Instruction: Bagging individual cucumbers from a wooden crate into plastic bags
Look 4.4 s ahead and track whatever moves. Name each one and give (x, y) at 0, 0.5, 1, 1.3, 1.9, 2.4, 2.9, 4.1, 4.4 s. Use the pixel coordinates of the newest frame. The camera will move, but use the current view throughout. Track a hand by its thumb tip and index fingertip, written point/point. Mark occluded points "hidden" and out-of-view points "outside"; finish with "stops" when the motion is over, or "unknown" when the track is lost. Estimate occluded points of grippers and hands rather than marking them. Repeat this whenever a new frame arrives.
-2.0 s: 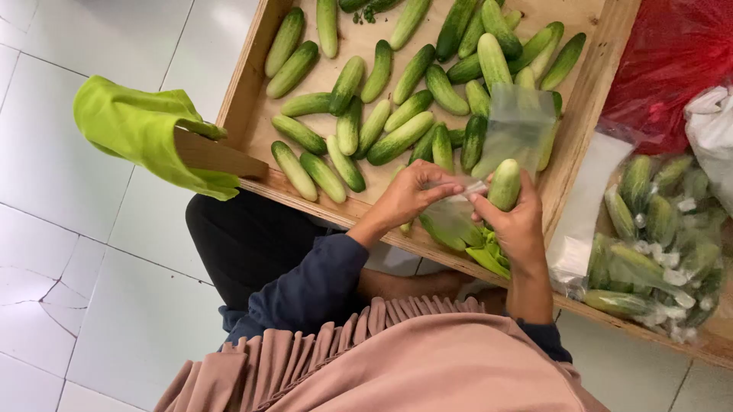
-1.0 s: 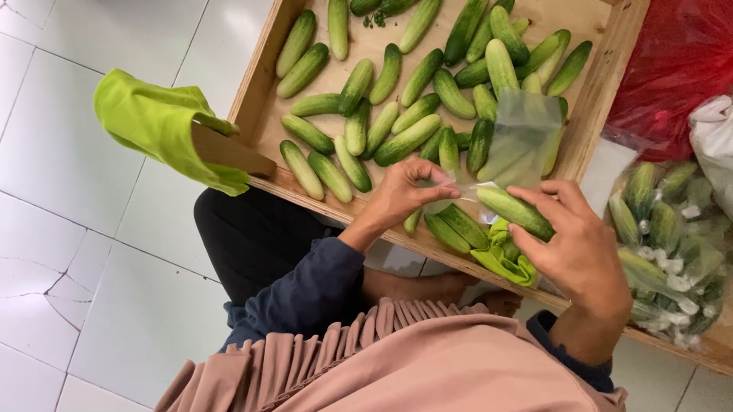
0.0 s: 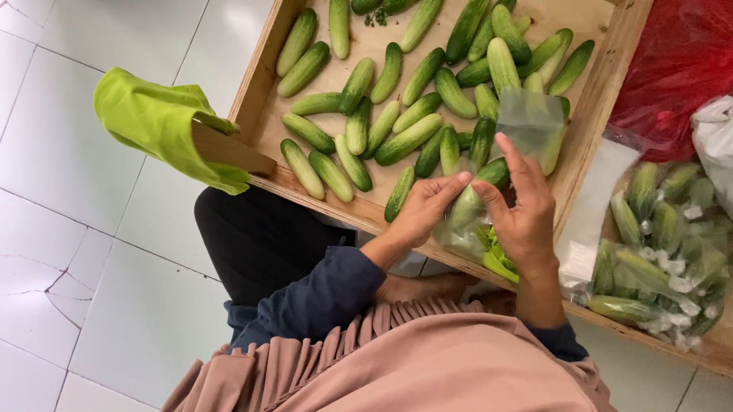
green cucumber with pale tip: (476, 195) (457, 218) (473, 200) (479, 187) (473, 199) (475, 203) (476, 195) (445, 234) (435, 240)
clear plastic bag: (463, 220) (456, 223) (473, 195) (485, 180) (489, 177) (503, 162) (538, 165) (481, 198) (482, 190)
left hand: (465, 180)/(473, 186) (472, 160)/(482, 174) (483, 233)/(492, 192) (477, 219)/(486, 172) (469, 223)/(487, 180) (472, 230)/(491, 182) (460, 226)/(469, 197) (479, 237)/(464, 238) (478, 214)/(470, 228)
right hand: (475, 182)/(501, 134) (471, 177)/(473, 169) (502, 176)/(513, 171) (520, 182)/(574, 133) (538, 151)/(540, 148) (561, 141)/(605, 99) (511, 167)/(518, 169) (506, 147)/(505, 146) (502, 180)/(510, 153)

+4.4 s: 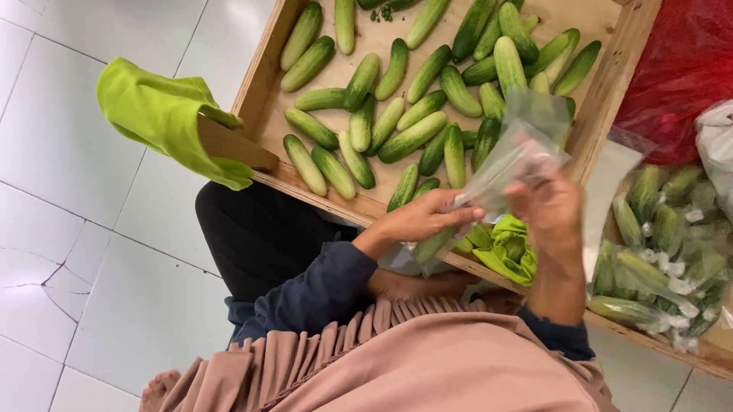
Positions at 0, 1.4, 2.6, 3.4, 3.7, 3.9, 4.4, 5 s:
green cucumber with pale tip: (438, 238) (417, 241) (423, 234) (404, 228) (381, 227) (382, 227) (421, 223) (455, 220)
clear plastic bag: (487, 189) (478, 194) (478, 189) (443, 203) (410, 218) (414, 215) (434, 220) (473, 218)
left hand: (482, 213)/(473, 227) (469, 215)/(453, 228) (470, 206)/(457, 217) (456, 196)/(444, 216) (444, 209)/(423, 223) (444, 200)/(428, 218) (489, 199)/(472, 216) (516, 206)/(499, 220)
right hand: (508, 179)/(517, 152) (511, 149)/(513, 158) (461, 185)/(461, 177) (483, 196)/(446, 165) (466, 187)/(458, 183) (482, 179)/(488, 178) (492, 198)/(487, 171) (542, 207)/(534, 173)

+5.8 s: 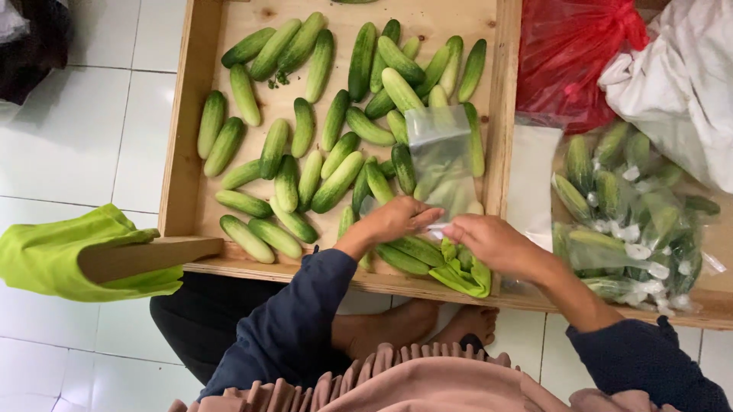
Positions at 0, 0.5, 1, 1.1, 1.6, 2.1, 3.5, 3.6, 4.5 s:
clear plastic bag: (433, 228) (441, 223) (432, 215) (431, 213) (430, 216) (427, 224) stops
left hand: (443, 218)/(425, 235) (442, 225)/(435, 232) (437, 210)/(433, 198) (432, 210)/(433, 198) (432, 222)/(428, 212) (427, 232)/(423, 224) (418, 221)/(421, 218) (418, 222)/(422, 218) (419, 221)/(427, 214)
right hand: (449, 225)/(457, 244) (449, 201)/(452, 222) (446, 209)/(438, 207) (446, 209)/(437, 210) (432, 225)/(430, 215) (434, 225)/(427, 224) (425, 225)/(438, 189) (424, 225)/(440, 186) (429, 214)/(436, 190)

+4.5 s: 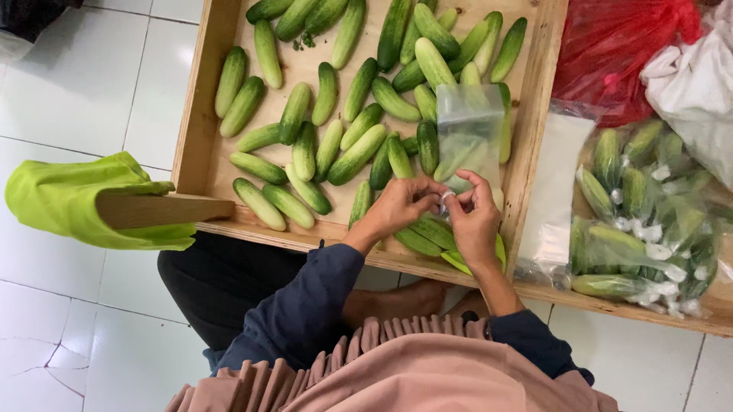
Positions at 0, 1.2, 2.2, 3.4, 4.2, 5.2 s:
green cucumber with pale tip: hidden (495, 211) (655, 235) hidden hidden hidden
clear plastic bag: (443, 204) (510, 212) (659, 239) hidden hidden hidden
lime green wiping cloth: (458, 260) (458, 260) (458, 260) (463, 245) (463, 257) (493, 258)
clear plastic bag: (470, 129) (470, 129) (470, 129) (470, 129) (440, 130) (468, 172)
left hand: (440, 201)/(450, 196) (512, 200)/(511, 196) (661, 228)/(660, 211) (435, 202)/(440, 194) (407, 109)/(408, 112) (485, 190)/(475, 192)
right hand: (450, 196)/(460, 172) (534, 207)/(537, 199) (695, 247)/(693, 234) (479, 237)/(477, 234) (463, 253)/(466, 253) (521, 231)/(514, 234)

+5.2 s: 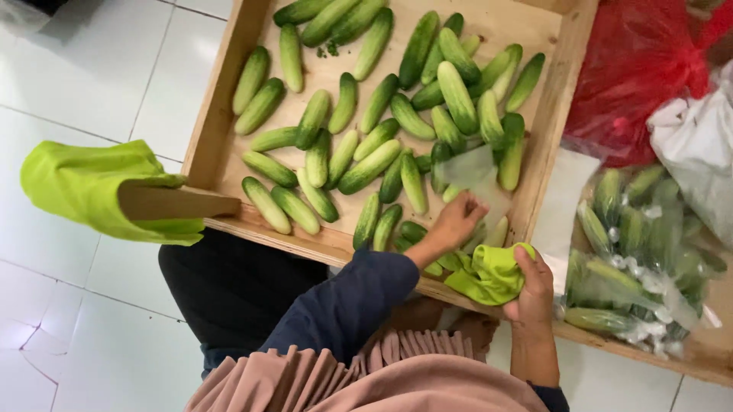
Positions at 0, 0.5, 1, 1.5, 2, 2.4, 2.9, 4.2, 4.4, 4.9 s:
lime green wiping cloth: (490, 274) (413, 203) (352, 178) (363, 181) (374, 188) (382, 196) (390, 201) (382, 220) (366, 229) (369, 186)
pale green cucumber: (295, 211) (295, 211) (295, 211) (295, 211) (295, 211) (295, 211) (304, 213) (333, 210) (338, 209) (376, 234)
left hand: (488, 208)/(478, 209) (389, 176)/(402, 176) (346, 167)/(351, 162) (330, 182)/(332, 174) (350, 206)/(354, 199) (334, 211)/(340, 201) (289, 190)/(282, 180) (317, 182)/(324, 173) (320, 174)/(345, 170) (368, 194)/(382, 197)
right hand: (519, 250)/(512, 252) (418, 199)/(430, 168) (353, 181)/(362, 146) (371, 173)/(377, 149) (382, 179)/(386, 158) (394, 189)/(399, 167) (404, 193)/(406, 173) (399, 200)/(408, 197) (377, 205)/(385, 202) (366, 197)/(367, 175)

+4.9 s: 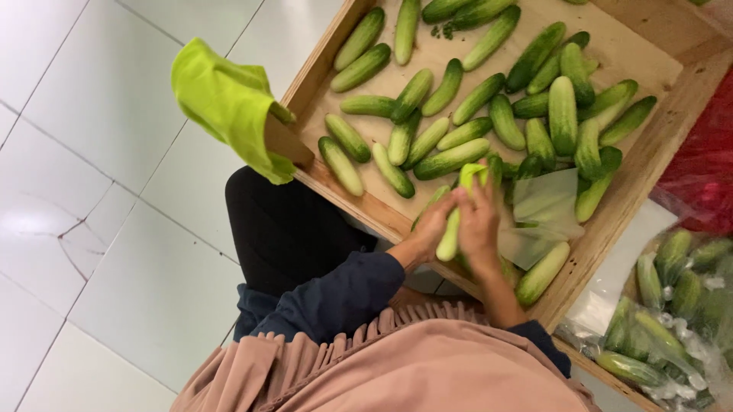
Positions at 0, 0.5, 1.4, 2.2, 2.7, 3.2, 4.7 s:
lime green wiping cloth: (473, 180) (462, 179) (478, 215) (436, 193) (472, 195) (479, 210) (464, 205)
pale green cucumber: (451, 229) (448, 228) (453, 206) (468, 178) (461, 215) (468, 225) hidden
left hand: (461, 188)/(467, 194) (465, 191)/(466, 186) (429, 172)/(443, 178) (454, 177)/(464, 177) (473, 174)/(471, 177) (472, 191)/(479, 203) (450, 177)/(453, 213)
right hand: (462, 190)/(467, 167) (442, 193)/(453, 174) (488, 188)/(486, 206) (420, 200)/(428, 182) (484, 166)/(480, 181) (488, 167)/(473, 170) (451, 193)/(464, 187)

